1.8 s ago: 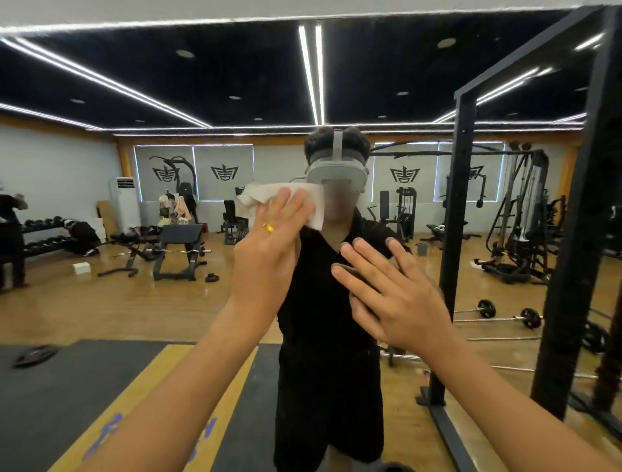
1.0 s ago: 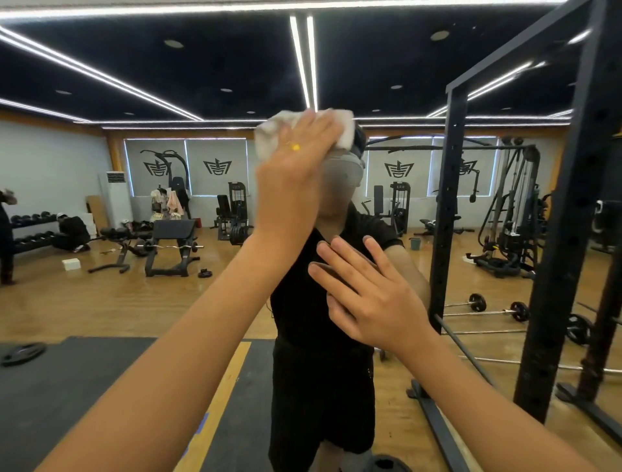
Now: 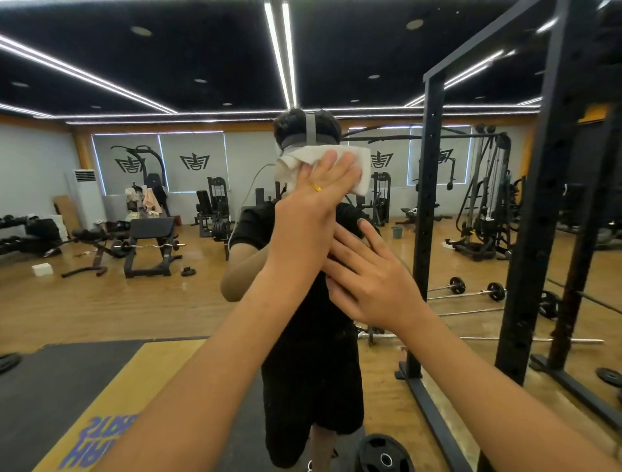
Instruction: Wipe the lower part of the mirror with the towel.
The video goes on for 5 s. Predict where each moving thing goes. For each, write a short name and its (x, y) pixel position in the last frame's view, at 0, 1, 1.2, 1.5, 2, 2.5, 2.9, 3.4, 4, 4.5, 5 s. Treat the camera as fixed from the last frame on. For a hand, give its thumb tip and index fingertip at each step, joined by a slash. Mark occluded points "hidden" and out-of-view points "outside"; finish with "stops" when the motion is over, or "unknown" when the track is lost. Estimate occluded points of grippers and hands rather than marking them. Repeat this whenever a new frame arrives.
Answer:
white towel: (326, 168) (305, 169) (357, 116) (320, 159) (386, 123) (410, 122) (446, 130) (491, 121) (460, 88) (529, 111) (509, 158)
left hand: (328, 198)/(348, 166) (300, 281)/(304, 247) stops
right hand: (332, 272)/(318, 250) (325, 185)/(317, 160) (367, 139)/(372, 112) (325, 189)/(330, 153) (377, 144)/(396, 105) (408, 147)/(411, 111) (435, 140)/(442, 113) (484, 138)/(486, 108) (451, 118)/(451, 90) (525, 135)/(521, 108) (504, 186)/(506, 149)

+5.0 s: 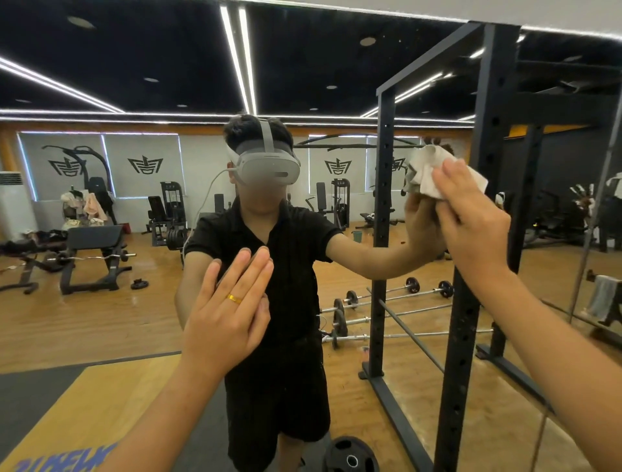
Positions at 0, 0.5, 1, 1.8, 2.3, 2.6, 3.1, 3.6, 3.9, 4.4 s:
white towel: (447, 172) (472, 146) (454, 177) (466, 184) (457, 180) (451, 255) (455, 214) (441, 195) (434, 205) (435, 257)
right hand: (444, 197)/(444, 165) (471, 168)/(472, 139) (459, 196)/(460, 168) (481, 198)/(485, 175) (464, 203)/(468, 169) (451, 272)/(460, 245) (460, 229)/(465, 202) (448, 213)/(449, 188) (443, 226)/(446, 196) (432, 280)/(432, 249)

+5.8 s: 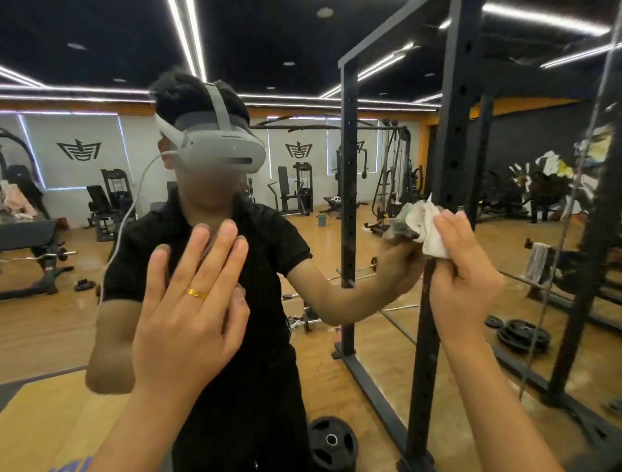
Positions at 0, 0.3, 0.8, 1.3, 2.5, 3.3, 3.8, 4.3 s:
white towel: (431, 230) (438, 199) (396, 240) (361, 248) (302, 232) (216, 282) (266, 234) (151, 270)
left hand: (230, 283)/(231, 237) (230, 281)/(230, 236) (230, 280)/(229, 234) (230, 279)/(233, 238) (161, 319)/(148, 273) (121, 334)/(110, 280) (9, 331)/outside (9, 327)/outside
right hand: (444, 247)/(444, 217) (449, 221)/(449, 190) (398, 252)/(400, 225) (364, 263)/(358, 235) (293, 260)/(305, 224) (217, 306)/(221, 269) (279, 249)/(284, 218) (157, 282)/(157, 250)

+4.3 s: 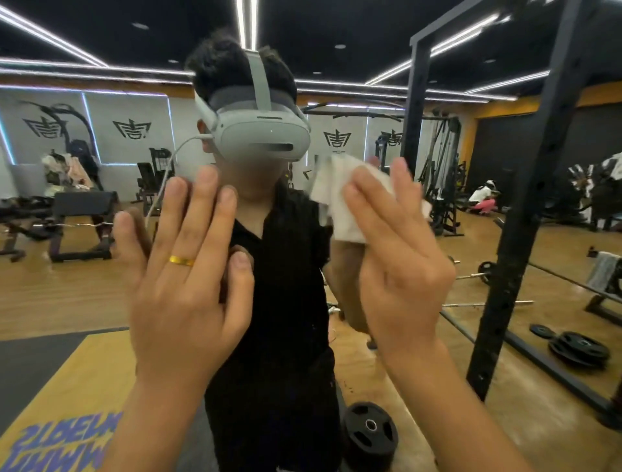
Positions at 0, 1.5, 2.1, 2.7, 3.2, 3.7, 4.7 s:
white towel: (364, 200) (344, 199) (235, 216) (230, 177) (226, 165) (186, 148) (67, 213)
left hand: (228, 244)/(213, 185) (224, 247)/(215, 190) (108, 266)/(77, 202) (115, 265)/(75, 203) (96, 268)/(72, 206) outside outside
right hand: (375, 211)/(371, 179) (346, 224)/(332, 182) (233, 239)/(219, 200) (243, 194)/(229, 154) (239, 184)/(230, 143) (195, 188)/(200, 140) (80, 247)/(60, 192)

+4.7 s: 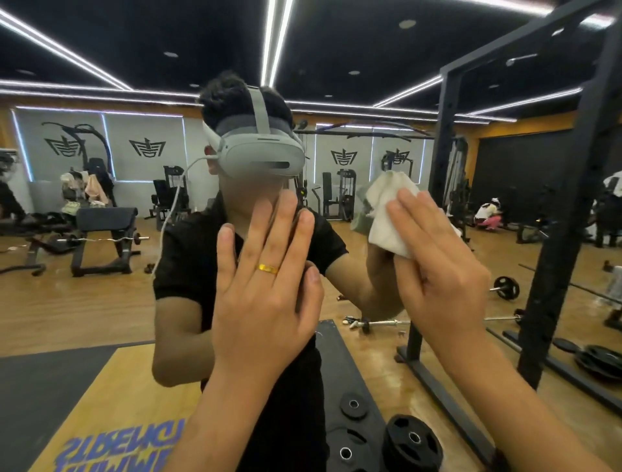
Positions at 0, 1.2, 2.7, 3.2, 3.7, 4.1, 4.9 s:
white towel: (400, 214) (411, 204) (336, 225) (343, 223) (341, 210) (290, 164) (240, 169)
left hand: (303, 259)/(294, 207) (249, 262)/(249, 210) (303, 279)/(321, 228) (367, 264)/(359, 223) (354, 246)/(356, 217) (312, 210)/(304, 170) (267, 205)/(249, 166)
right hand: (403, 238)/(401, 200) (419, 224)/(424, 183) (372, 258)/(364, 213) (390, 288)/(396, 245) (370, 361)/(387, 311) (367, 357)/(379, 317) (354, 318)/(349, 281)

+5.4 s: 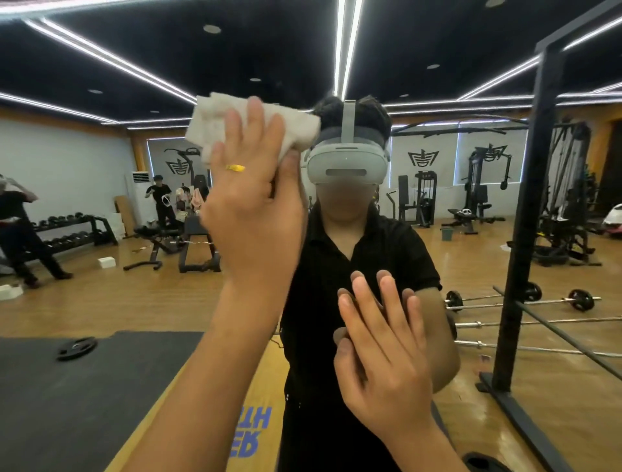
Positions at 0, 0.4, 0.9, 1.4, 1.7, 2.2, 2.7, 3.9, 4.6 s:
white towel: (251, 129) (292, 164) (300, 175) (253, 207) (99, 200) (135, 203) (177, 151) (49, 160) (50, 213)
left hand: (285, 151)/(269, 118) (298, 212)/(302, 173) (310, 222)/(314, 186) (266, 245)/(265, 209) (121, 236)/(113, 206) (145, 245)/(132, 208) (187, 204)/(188, 163) (72, 206)/(68, 170) (65, 254)/(56, 220)
right hand: (348, 329)/(346, 290) (349, 329)/(347, 289) (349, 328)/(349, 290) (330, 329)/(332, 292) (248, 328)/(250, 284) (252, 325)/(256, 287) (250, 324)/(254, 286) (120, 313)/(114, 272) (121, 312)/(110, 273)

